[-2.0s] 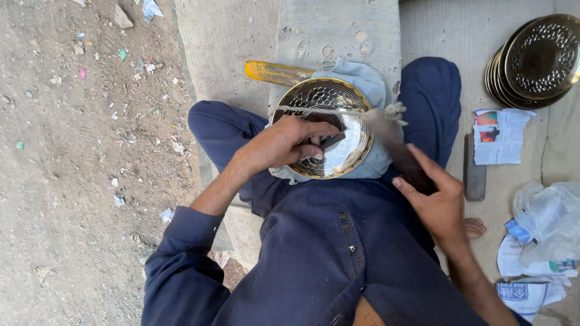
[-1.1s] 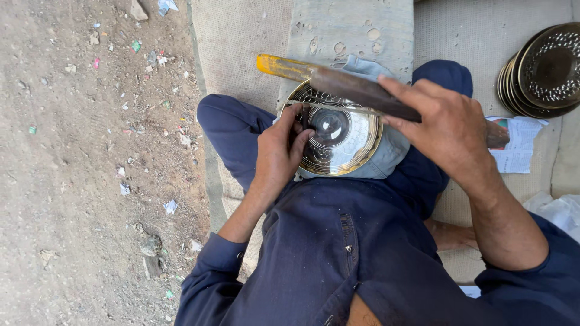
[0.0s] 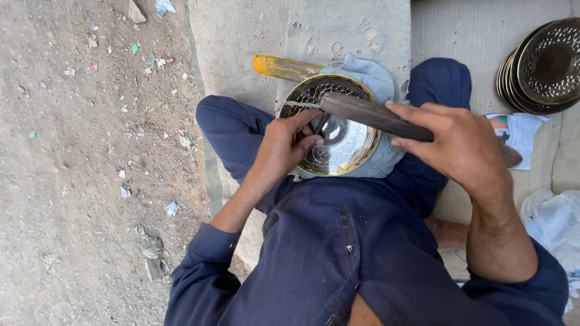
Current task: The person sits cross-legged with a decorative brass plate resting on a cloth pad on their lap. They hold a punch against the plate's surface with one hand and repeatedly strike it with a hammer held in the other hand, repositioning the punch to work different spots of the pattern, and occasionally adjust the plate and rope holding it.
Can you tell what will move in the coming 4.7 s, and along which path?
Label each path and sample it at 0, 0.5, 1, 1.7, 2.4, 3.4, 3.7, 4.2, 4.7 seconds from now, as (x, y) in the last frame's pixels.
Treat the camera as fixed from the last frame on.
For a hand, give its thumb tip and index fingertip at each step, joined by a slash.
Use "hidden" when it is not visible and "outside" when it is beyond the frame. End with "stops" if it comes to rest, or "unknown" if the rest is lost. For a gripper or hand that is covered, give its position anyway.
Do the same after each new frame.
dark wooden mallet stick: (417, 128) (418, 158) (410, 188) (412, 169) (410, 100) (406, 122) (416, 143) (426, 176) (422, 187)
small metal punch: (321, 124) (336, 140) (342, 152) (329, 131) (300, 124) (316, 125) (326, 128) (342, 151) (340, 147)
left hand: (322, 142)/(322, 113) (330, 155)/(347, 133) (335, 163)/(358, 146) (325, 147)/(334, 126) (311, 136)/(298, 112) (322, 143)/(317, 113) (328, 148)/(332, 117) (333, 163)/(355, 142) (328, 157)/(353, 141)
right hand: (388, 144)/(388, 99) (407, 167)/(429, 132) (403, 191)/(428, 163) (396, 182)/(408, 144) (370, 123)/(355, 78) (380, 134)/(379, 85) (402, 158)/(406, 113) (402, 193)/(426, 160) (400, 196)/(429, 169)

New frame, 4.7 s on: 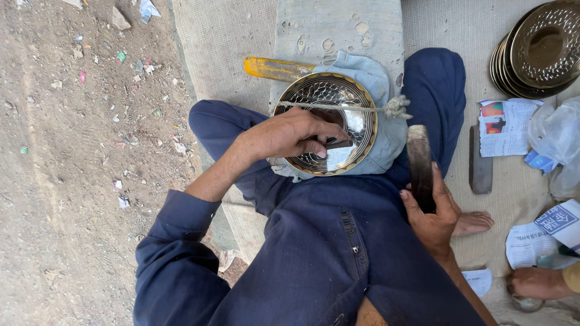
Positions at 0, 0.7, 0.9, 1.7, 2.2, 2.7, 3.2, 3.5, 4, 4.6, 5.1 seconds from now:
dark wooden mallet stick: (422, 179) (410, 145) (405, 127) (384, 90) (414, 118) (412, 144) (424, 167) (425, 173) (402, 153) (425, 165) (446, 154)
small metal punch: (337, 145) (326, 127) (317, 121) (292, 122) (312, 122) (328, 127) (338, 141) (339, 144) (323, 124) (349, 133) (352, 134)
left hand: (327, 155)/(350, 138) (319, 142)/(330, 119) (315, 138)/(319, 112) (304, 131)/(286, 110) (318, 138)/(312, 111) (325, 146)/(334, 116) (330, 153)/(348, 134) (327, 154)/(347, 139) (320, 141)/(326, 116) (343, 149)/(359, 126) (345, 149)/(361, 125)
right hand: (401, 190)/(428, 161) (391, 160)/(406, 121) (384, 142)/(391, 98) (364, 115)/(354, 64) (388, 136)/(377, 91) (393, 160)/(408, 120) (403, 182)/(432, 150) (397, 187)/(420, 156) (391, 162)/(402, 121) (409, 177)/(438, 147) (413, 169)/(435, 136)

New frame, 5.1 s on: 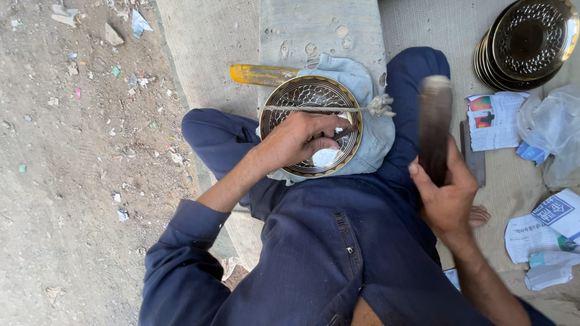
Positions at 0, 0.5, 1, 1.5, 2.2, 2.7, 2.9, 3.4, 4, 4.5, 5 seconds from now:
dark wooden mallet stick: (434, 149) (420, 110) (414, 114) (430, 154) (412, 178) (425, 119) (417, 99) (427, 135) (417, 178) (424, 194) (431, 175)
small metal punch: (341, 135) (312, 121) (326, 126) (343, 135) (348, 149) (328, 127) (318, 122) (336, 132) (351, 151) (349, 168) (346, 149)
left hand: (335, 150)/(350, 125) (320, 135)/(309, 110) (329, 142)/(328, 114) (339, 152)/(351, 125) (338, 161)/(358, 143) (328, 145)/(330, 117) (322, 141)/(317, 117) (336, 150)/(343, 122) (338, 165)/(357, 147) (338, 174)/(362, 166) (334, 162)/(354, 143)
right hand: (404, 166)/(423, 132) (386, 127)/(368, 85) (394, 133)/(401, 79) (407, 177)/(421, 137) (406, 191)/(423, 162) (403, 143)/(408, 98) (395, 128)/(393, 80) (406, 150)/(425, 105) (406, 192)/(426, 165) (402, 198)/(420, 182) (403, 184)/(425, 155)

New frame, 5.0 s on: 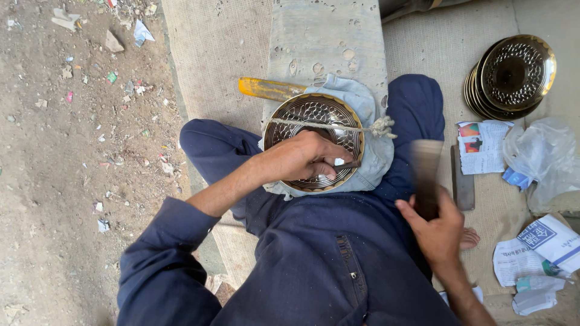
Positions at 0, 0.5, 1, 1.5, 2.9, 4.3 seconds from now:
dark wooden mallet stick: (426, 195) (415, 137) (389, 101) (366, 96) (405, 182) (402, 104)
small metal punch: (345, 166) (315, 145) (286, 150) (288, 150) (337, 159) (292, 143)
left hand: (334, 178)/(353, 161) (321, 160)/(316, 135) (304, 156)/(288, 136) (306, 157)/(287, 137) (334, 172)/(354, 147) (307, 153)/(291, 131)
right hand: (399, 202)/(421, 175) (381, 157)/(371, 110) (362, 130)/(337, 88) (356, 132)/(334, 90) (403, 192)/(417, 157) (361, 129)/(335, 88)

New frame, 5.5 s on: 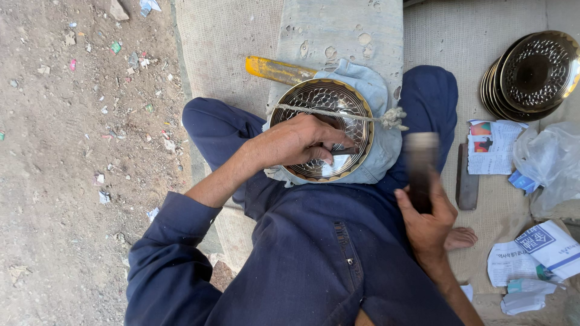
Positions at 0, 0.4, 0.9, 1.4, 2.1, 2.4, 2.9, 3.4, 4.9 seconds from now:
dark wooden mallet stick: (420, 183) (424, 144) (409, 110) (386, 98) (410, 170) (405, 180) (457, 157) (453, 180) (452, 167)
small metal punch: (341, 152) (332, 133) (297, 125) (296, 126) (339, 137) (341, 144) (259, 107) (268, 107) (261, 134)
left hand: (331, 164)/(354, 146) (328, 149)/(338, 124) (307, 135)/(294, 111) (310, 136)/(298, 111) (334, 151)/(351, 126) (330, 156)/(354, 134) (270, 113)/(258, 93) (291, 112)/(276, 91) (259, 138)/(263, 124)
right hand: (397, 189)/(416, 165) (395, 163)/(413, 123) (382, 132)/(377, 81) (360, 118)/(349, 60) (398, 184)/(412, 150) (397, 188)/(425, 160) (438, 158)/(466, 141) (387, 147)/(417, 110) (460, 121)/(474, 117)

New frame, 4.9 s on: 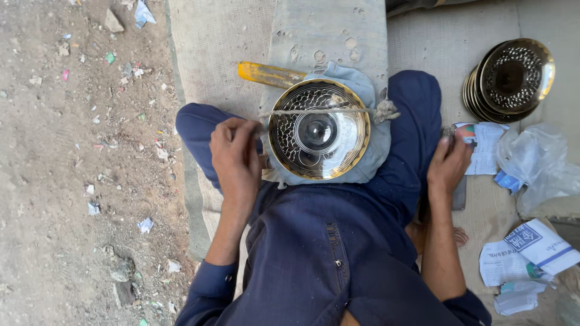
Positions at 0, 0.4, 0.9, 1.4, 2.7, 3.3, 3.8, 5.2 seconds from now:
dark wooden mallet stick: (440, 168) (443, 168) (449, 136) (429, 174) (421, 198) (423, 136) (425, 176) (433, 158)
small metal punch: (254, 136) (335, 136) (344, 139) (355, 150) (357, 156) (338, 135) (347, 148) (341, 141)
left hand: (252, 139)/(255, 126) (342, 151)/(342, 124) (346, 155)/(350, 129) (350, 164)/(366, 140) (347, 169)/(370, 151) (338, 153)/(341, 127) (341, 161)/(359, 139) (335, 157)/(348, 133)
right hand: (445, 122)/(459, 119) (431, 164)/(448, 160) (424, 154)/(440, 112) (417, 184)/(431, 139) (406, 205)/(426, 178) (405, 163)/(406, 116) (409, 191)/(426, 154) (401, 177)/(422, 141)

